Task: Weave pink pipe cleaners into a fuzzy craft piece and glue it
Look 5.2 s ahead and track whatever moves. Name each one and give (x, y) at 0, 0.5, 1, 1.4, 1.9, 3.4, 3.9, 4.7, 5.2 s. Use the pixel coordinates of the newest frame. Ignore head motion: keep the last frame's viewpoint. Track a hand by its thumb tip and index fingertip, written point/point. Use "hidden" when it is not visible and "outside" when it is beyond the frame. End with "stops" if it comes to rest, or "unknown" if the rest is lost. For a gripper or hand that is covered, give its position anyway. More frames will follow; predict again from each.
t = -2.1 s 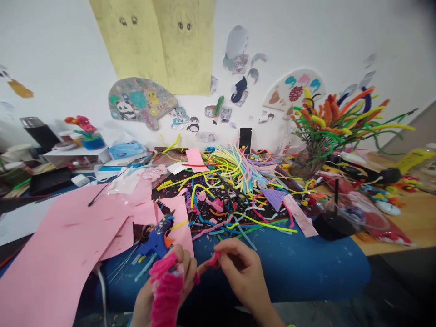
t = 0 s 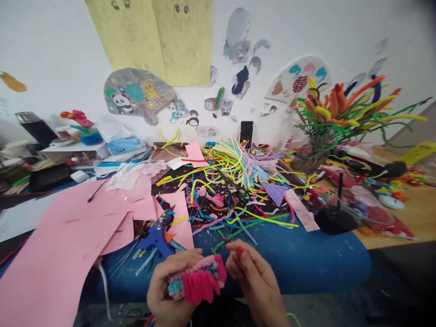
fuzzy pink woven craft piece: (198, 280) (209, 275) (210, 276) (214, 266) (217, 263) (213, 282) (214, 288) (212, 279) (210, 281)
short hot pink pipe cleaner: (239, 253) hidden hidden hidden hidden (260, 282) (254, 279) (247, 288) (244, 267)
left hand: (212, 280)/(187, 267) (221, 320)/(191, 279) unknown
right hand: (241, 251)/(226, 248) (224, 275)/(214, 257) (223, 278)/(211, 262) (225, 272)/(217, 257) (226, 269)/(217, 257) (235, 277)/(234, 280) (234, 280)/(231, 287) (244, 286)/(247, 296) (238, 239)/(231, 236)

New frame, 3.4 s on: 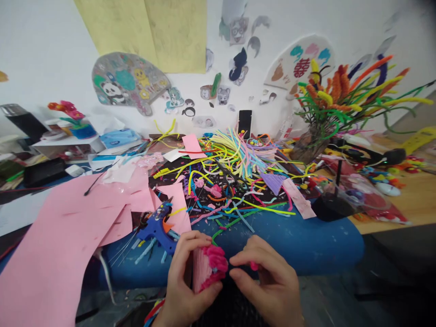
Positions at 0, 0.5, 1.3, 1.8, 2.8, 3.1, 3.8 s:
short hot pink pipe cleaner: (254, 266) (248, 264) (241, 272) (239, 251) (237, 225) stops
left hand: (220, 278)/(211, 247) (224, 291)/(214, 252) (218, 271)/(211, 245) (218, 282)/(209, 247) (213, 263)/(204, 246) (209, 261)/(201, 246) (212, 264)/(205, 246)
right hand: (231, 263)/(230, 266) (230, 265)/(226, 272) (239, 271)/(242, 280) (235, 227)/(228, 225) (233, 263)/(227, 271) (231, 266)/(227, 276) (233, 266)/(220, 273)

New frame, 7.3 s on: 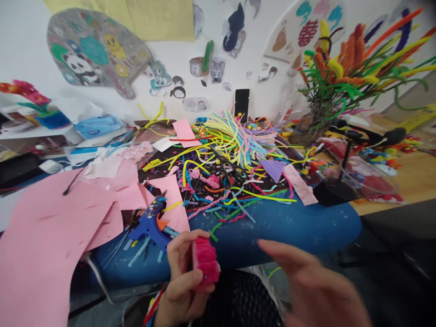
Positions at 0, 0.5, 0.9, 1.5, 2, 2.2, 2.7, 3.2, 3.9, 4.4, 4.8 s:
fuzzy pink woven craft piece: (206, 265) (206, 265) (206, 262) (221, 268) (234, 272) (234, 272) (235, 271) (241, 272) (246, 267) (242, 258) (233, 276)
right hand: (275, 293)/(284, 282) (241, 253)/(231, 266) (206, 322)/(221, 238) unknown

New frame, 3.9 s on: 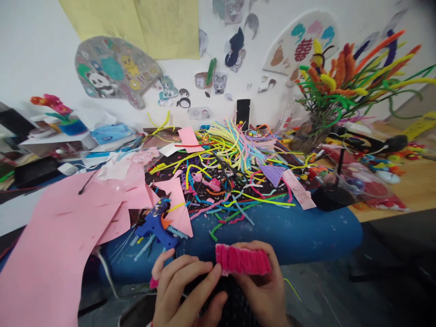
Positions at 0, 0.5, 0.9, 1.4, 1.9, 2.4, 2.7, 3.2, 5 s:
fuzzy pink woven craft piece: (243, 261) (240, 255) (231, 269) (230, 269) (229, 269) (230, 266) (231, 265) (231, 265) (243, 258)
left hand: (211, 283)/(217, 272) (160, 290)/(165, 316) (181, 262)/(191, 286) (213, 288)/(214, 274) (225, 300)/(219, 272) (233, 309)/(221, 275) (234, 305)/(222, 274) (234, 301)/(222, 275) (212, 292)/(200, 320)
right hand: (232, 267)/(247, 252) (231, 263)/(241, 245) (241, 271)/(225, 253) (238, 272)/(226, 246) (238, 276)/(227, 246) (236, 278)/(228, 247) (237, 278)/(229, 245) (236, 277)/(229, 243) (235, 265)/(242, 246)

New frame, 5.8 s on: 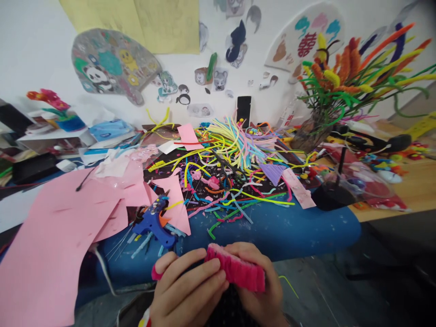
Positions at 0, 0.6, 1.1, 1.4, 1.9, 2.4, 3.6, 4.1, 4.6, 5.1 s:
fuzzy pink woven craft piece: (236, 268) (237, 270) (232, 257) (232, 258) (224, 279) (209, 286) (227, 271) (221, 251) (218, 255) (221, 268)
left hand: (209, 272)/(220, 278) (214, 268)/(224, 268) (240, 292)/(231, 250) (233, 292)/(231, 260) (224, 322)/(215, 229) (228, 319)/(214, 255) (212, 261)/(214, 259) (218, 261)/(212, 232) (218, 261)/(215, 236) (221, 287)/(217, 252)
right hand: (234, 272)/(239, 259) (237, 276)/(238, 263) (245, 275)/(233, 262) (241, 273)/(234, 262) (240, 293)/(234, 288) unknown

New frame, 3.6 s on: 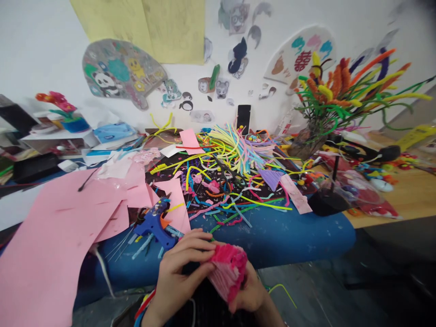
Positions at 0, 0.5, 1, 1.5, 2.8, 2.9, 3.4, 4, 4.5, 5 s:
fuzzy pink woven craft piece: (228, 271) (222, 252) (219, 256) (222, 269) (216, 277) (216, 277) (215, 270) (214, 267) (218, 262) (214, 270)
left hand: (213, 261)/(216, 259) (219, 262)/(213, 233) (219, 262)/(216, 238) (222, 287)/(219, 252) outside/(220, 257) (211, 315)/(221, 256) (213, 281)/(219, 253) (213, 275)/(218, 251) (185, 269)/(195, 269) (213, 294)/(212, 280)
right hand: outside/(217, 248) (222, 290)/(222, 234) (210, 288)/(215, 242) (213, 300)/(217, 246) (220, 271)/(223, 251) (221, 270)/(224, 251) (222, 267)/(223, 250) (222, 264)/(222, 247) (220, 265)/(224, 244) (212, 293)/(215, 249)

